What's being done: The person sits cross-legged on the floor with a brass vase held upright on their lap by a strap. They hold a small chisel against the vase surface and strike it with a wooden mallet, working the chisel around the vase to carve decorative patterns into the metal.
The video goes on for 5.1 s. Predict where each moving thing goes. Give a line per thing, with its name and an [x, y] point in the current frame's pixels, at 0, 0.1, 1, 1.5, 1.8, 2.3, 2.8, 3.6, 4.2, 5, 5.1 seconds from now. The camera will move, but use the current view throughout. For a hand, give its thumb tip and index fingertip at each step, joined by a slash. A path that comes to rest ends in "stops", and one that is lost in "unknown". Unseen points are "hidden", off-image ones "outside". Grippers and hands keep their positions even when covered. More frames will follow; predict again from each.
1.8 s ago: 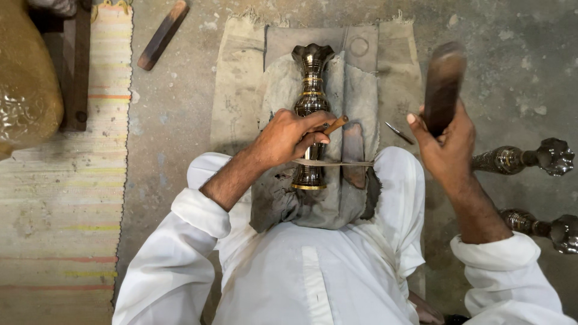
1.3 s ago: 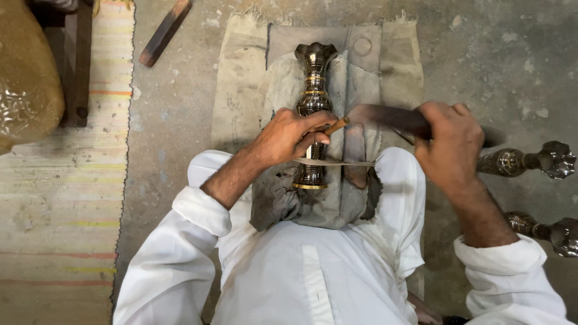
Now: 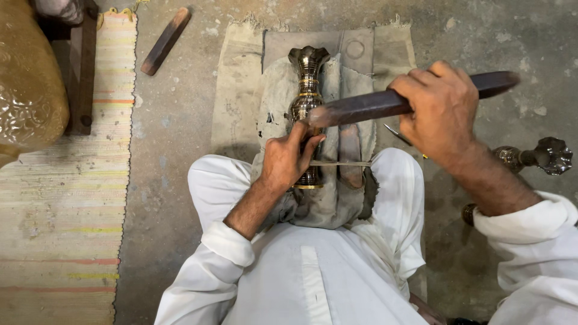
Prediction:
dark wooden mallet stick: [414, 99] [409, 94] [417, 93] [406, 88] [417, 94] [420, 107] [420, 101] [408, 111] [419, 114] [377, 153] [341, 189]
small wooden-handled chisel: [312, 129] [313, 127] [313, 129] [317, 125] [314, 128] [298, 125] [329, 125] [330, 123] [331, 124] [292, 126] [297, 138]
left hand: [321, 138]/[308, 128] [319, 139]/[308, 124] [320, 137]/[311, 123] [320, 138]/[312, 121] [321, 139]/[313, 119] [311, 128]/[299, 106] [332, 135]/[327, 118] [331, 133]/[328, 117] [332, 133]/[330, 115] [305, 135]/[296, 119] [309, 147]/[298, 134]
right hand: [406, 97]/[400, 95] [405, 93]/[402, 89] [412, 94]/[403, 87] [402, 99]/[404, 89] [412, 97]/[407, 90] [415, 117]/[413, 104] [404, 112]/[417, 107] [408, 120]/[413, 108] [415, 119]/[413, 109] [365, 169]/[374, 154] [330, 201]/[337, 180]

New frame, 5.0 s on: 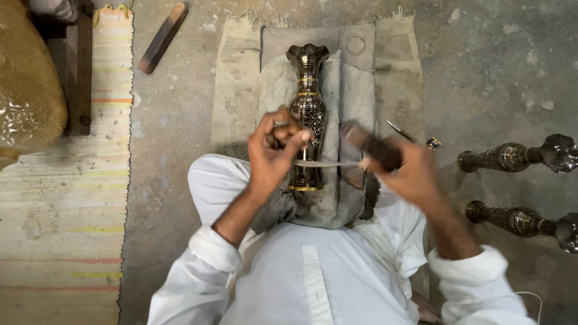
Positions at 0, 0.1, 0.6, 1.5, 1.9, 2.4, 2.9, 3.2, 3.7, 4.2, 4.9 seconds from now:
dark wooden mallet stick: [379, 151] [343, 187] [333, 196] [433, 118] [413, 124] [416, 115] [436, 101] [423, 126] [390, 155] [389, 130] [416, 92]
small wooden-handled chisel: [292, 125] [297, 137] [290, 130] [331, 126] [331, 125] [332, 126] [332, 126] [330, 129] [295, 120] [322, 122] [322, 118]
left hand: [306, 134]/[296, 118] [309, 146]/[299, 132] [295, 133]/[290, 122] [332, 139]/[333, 117] [330, 137]/[333, 116] [331, 138]/[335, 117] [333, 139]/[337, 117] [329, 140]/[330, 120] [305, 132]/[297, 109] [325, 132]/[319, 108] [323, 130]/[314, 111]
right hand: [367, 167]/[376, 152] [331, 199]/[338, 178] [332, 198]/[335, 189] [409, 133]/[420, 121] [410, 130]/[411, 114] [406, 124]/[420, 116] [410, 122]/[424, 112] [423, 134]/[422, 119] [377, 163]/[374, 153] [380, 150]/[392, 145] [409, 95]/[407, 86]

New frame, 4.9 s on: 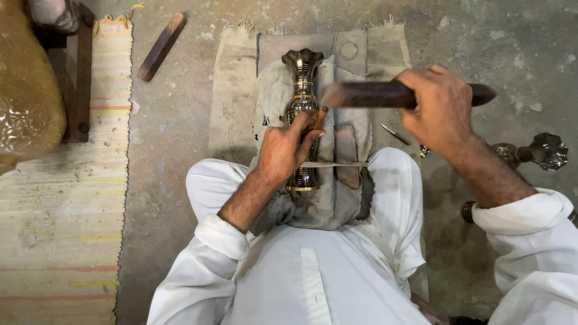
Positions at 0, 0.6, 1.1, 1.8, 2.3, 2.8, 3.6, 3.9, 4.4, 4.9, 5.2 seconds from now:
dark wooden mallet stick: [408, 95] [411, 101] [416, 98] [396, 119] [403, 120] [405, 123] [414, 108] [416, 122] [397, 119] [393, 70] [402, 55]
small wooden-handled chisel: [318, 122] [318, 123] [316, 121] [327, 126] [329, 128] [330, 128] [330, 126] [331, 125] [301, 122] [292, 133] [293, 130]
left hand: [319, 133]/[310, 115] [322, 134]/[314, 114] [318, 134]/[311, 111] [328, 137]/[327, 117] [328, 138]/[328, 121] [330, 138]/[329, 119] [328, 138]/[332, 117] [331, 136]/[330, 117] [311, 131]/[299, 114] [311, 130]/[296, 128] [312, 131]/[297, 122]
right hand: [402, 98]/[399, 89] [406, 104]/[406, 95] [411, 100]/[411, 90] [389, 128]/[399, 118] [402, 127]/[405, 114] [400, 128]/[405, 121] [398, 126]/[413, 120] [414, 126]/[413, 114] [390, 129]/[397, 117] [385, 77]/[373, 68] [391, 69]/[376, 55]

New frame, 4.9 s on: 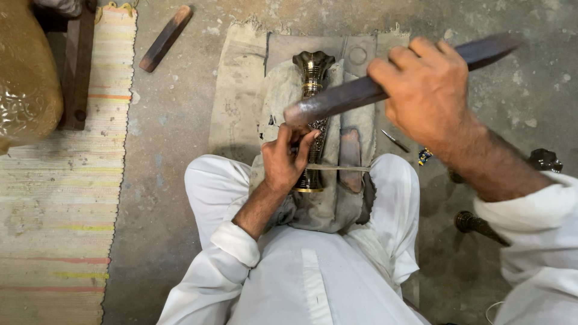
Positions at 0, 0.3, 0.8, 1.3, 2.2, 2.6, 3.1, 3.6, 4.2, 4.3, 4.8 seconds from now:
dark wooden mallet stick: [402, 79] [412, 64] [422, 62] [413, 67] [421, 65] [426, 67] [395, 131] [414, 152] [386, 170] [367, 173] [329, 186]
small wooden-handled chisel: [295, 134] [296, 131] [300, 131] [301, 131] [299, 131] [294, 127] [341, 127] [348, 133] [323, 157] [325, 175] [297, 150]
left hand: [314, 132]/[300, 129] [316, 133]/[301, 123] [317, 133]/[302, 129] [318, 134]/[304, 126] [315, 131]/[302, 121] [306, 129]/[292, 120] [338, 142]/[344, 121] [340, 146]/[351, 127] [327, 164]/[330, 144] [329, 185]/[329, 167] [306, 163]/[303, 149]
right hand: [393, 84]/[382, 75] [400, 77]/[387, 62] [400, 78]/[391, 70] [400, 84]/[391, 66] [404, 82]/[393, 66] [400, 80]/[388, 70] [385, 155]/[393, 140] [409, 162]/[415, 142] [366, 182]/[371, 175] [345, 194]/[355, 184] [331, 191]/[337, 185]

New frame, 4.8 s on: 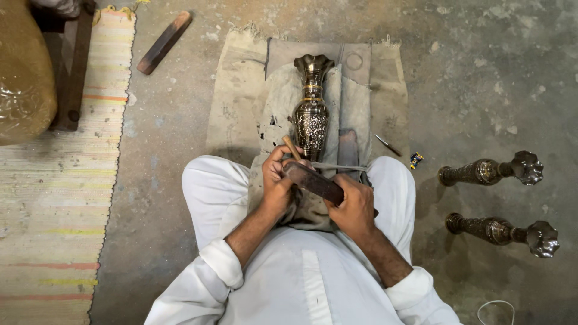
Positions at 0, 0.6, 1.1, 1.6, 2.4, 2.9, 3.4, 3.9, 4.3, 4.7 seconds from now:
dark wooden mallet stick: [325, 188] [335, 187] [342, 176] [362, 203] [336, 185] [381, 179] [377, 144] [397, 119] [401, 117] [404, 96]
small wooden-handled chisel: [294, 152] [262, 174] [271, 173] [260, 186] [271, 170] [286, 139] [321, 140] stops
engraved brass vase: [311, 125] [311, 125] [313, 120] [308, 140] stops
grey cloth-covered work support: [330, 153] [329, 151] [329, 148] [328, 166] stops
left hand: [304, 165]/[301, 151] [268, 181]/[263, 174] [278, 182]/[273, 177] [264, 194]/[261, 186] [276, 177]/[272, 165] [293, 151]/[288, 133] [325, 151]/[319, 132] [321, 149]/[313, 132] stops
right hand: [327, 193]/[333, 186] [317, 214]/[337, 192] [321, 205]/[339, 190] [337, 217]/[347, 205] [322, 209]/[330, 195] [368, 182]/[361, 171] [369, 167]/[373, 158] [397, 123]/[403, 115] [402, 123]/[402, 114] [392, 117]/[406, 113]

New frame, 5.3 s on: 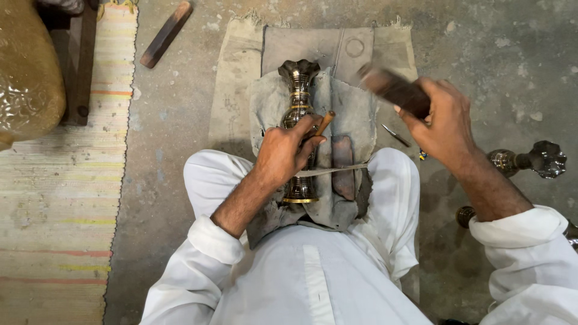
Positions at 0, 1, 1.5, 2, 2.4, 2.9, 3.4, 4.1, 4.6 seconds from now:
dark wooden mallet stick: [405, 95] [424, 66] [406, 99] [409, 105] [406, 104] [418, 106] [406, 110] [405, 89] [405, 98]
left hand: [324, 140]/[318, 119] [321, 140]/[315, 118] [324, 139]/[318, 116] [324, 137]/[319, 118] [326, 137]/[322, 117] [323, 138]/[317, 116] [318, 133]/[315, 107] [325, 134]/[322, 116] [326, 134]/[324, 114]
right hand: [401, 112]/[413, 98] [395, 95]/[407, 91] [403, 106]/[406, 98] [406, 112]/[407, 103] [406, 114]/[410, 103] [415, 108]/[415, 102] [404, 121]/[408, 106] [398, 106]/[414, 99] [402, 108]/[414, 100]

